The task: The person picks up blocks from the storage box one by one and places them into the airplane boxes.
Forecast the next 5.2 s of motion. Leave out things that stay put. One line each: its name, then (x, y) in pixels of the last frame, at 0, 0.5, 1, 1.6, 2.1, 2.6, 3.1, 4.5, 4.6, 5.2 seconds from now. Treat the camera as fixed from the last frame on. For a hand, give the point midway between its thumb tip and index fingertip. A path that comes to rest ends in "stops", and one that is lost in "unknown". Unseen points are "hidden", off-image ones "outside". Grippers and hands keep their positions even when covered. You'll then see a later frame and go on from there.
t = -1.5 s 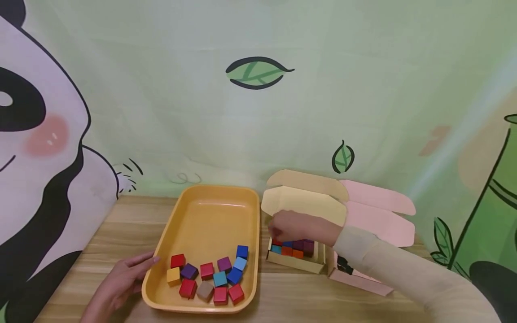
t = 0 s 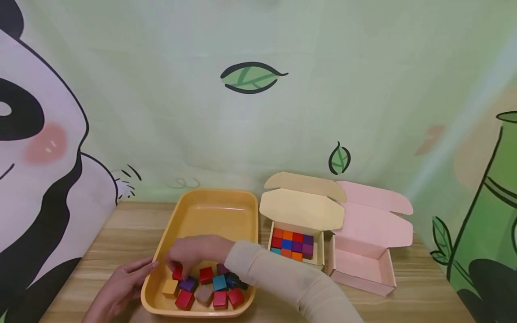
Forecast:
red wooden cube: (178, 273) (187, 259) (194, 238) (232, 219) (270, 221) (304, 234) (310, 236) hidden hidden (307, 258)
right hand: (184, 267) (189, 254) (195, 235) (230, 218) (265, 220) (296, 231) (303, 234) (300, 249) (300, 249) (280, 240)

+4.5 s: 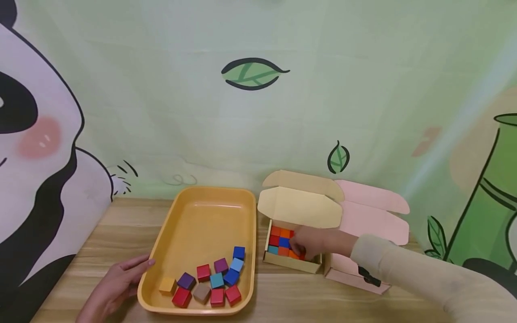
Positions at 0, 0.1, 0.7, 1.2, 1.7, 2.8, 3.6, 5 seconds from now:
yellow wooden cube: (167, 285) (167, 285) (167, 285) (167, 285) hidden (166, 290) (166, 275) (229, 233)
right hand: (298, 247) (297, 247) (278, 238) (204, 250) (164, 288) (171, 285) (169, 276) (227, 232)

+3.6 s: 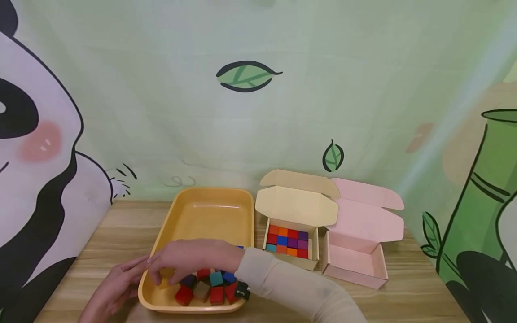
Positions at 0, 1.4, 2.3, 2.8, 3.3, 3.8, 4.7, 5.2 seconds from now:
yellow wooden cube: (166, 275) (227, 232) (332, 236) (338, 243) (341, 251) (335, 245) stops
right hand: (168, 276) (225, 231) (321, 232) (327, 238) (331, 246) (335, 249) (206, 248) (187, 274)

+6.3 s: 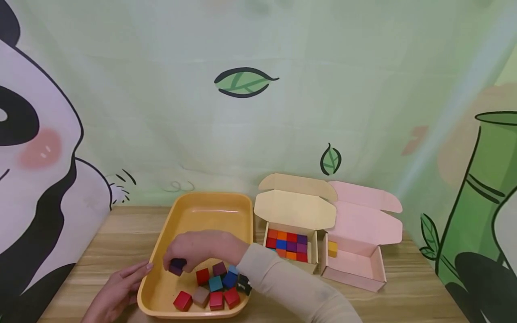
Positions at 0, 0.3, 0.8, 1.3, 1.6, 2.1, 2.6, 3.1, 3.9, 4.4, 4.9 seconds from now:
dark purple wooden cube: (177, 266) (176, 253) (214, 247) (292, 241) (331, 245) (344, 247) stops
right hand: (180, 263) (179, 250) (214, 244) (285, 239) (319, 240) (332, 243) (328, 240) (323, 237) (225, 243) (181, 297) (185, 288)

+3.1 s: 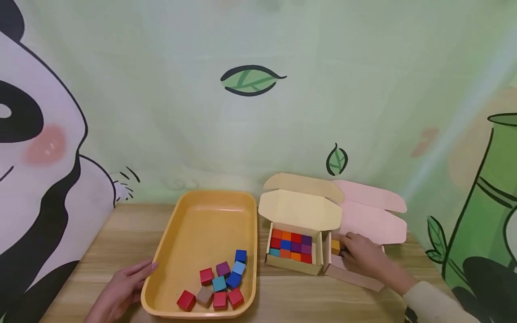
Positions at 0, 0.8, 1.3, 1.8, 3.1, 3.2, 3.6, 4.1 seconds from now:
red wooden cube: (187, 301) (187, 301) (181, 302) (183, 292) (266, 243) (288, 246) (335, 246) (357, 250)
right hand: (327, 238) (229, 243) (185, 297) (189, 287) (261, 242) (278, 242) (323, 243) (343, 248)

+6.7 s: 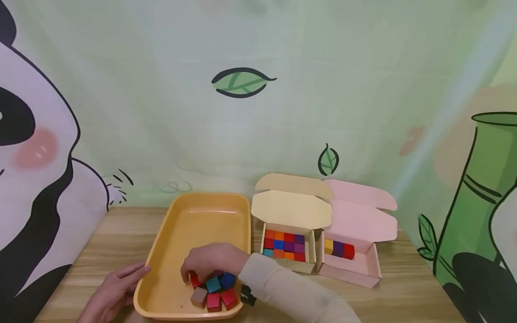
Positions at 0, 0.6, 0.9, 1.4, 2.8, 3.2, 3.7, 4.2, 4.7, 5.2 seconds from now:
red wooden cube: (195, 280) (194, 281) (188, 273) (177, 238) (349, 237) (360, 247) (358, 253) (358, 255) hidden hidden
right hand: (198, 273) (197, 273) (189, 267) (179, 237) (336, 237) (346, 244) (346, 249) (341, 247) (333, 249) (262, 245)

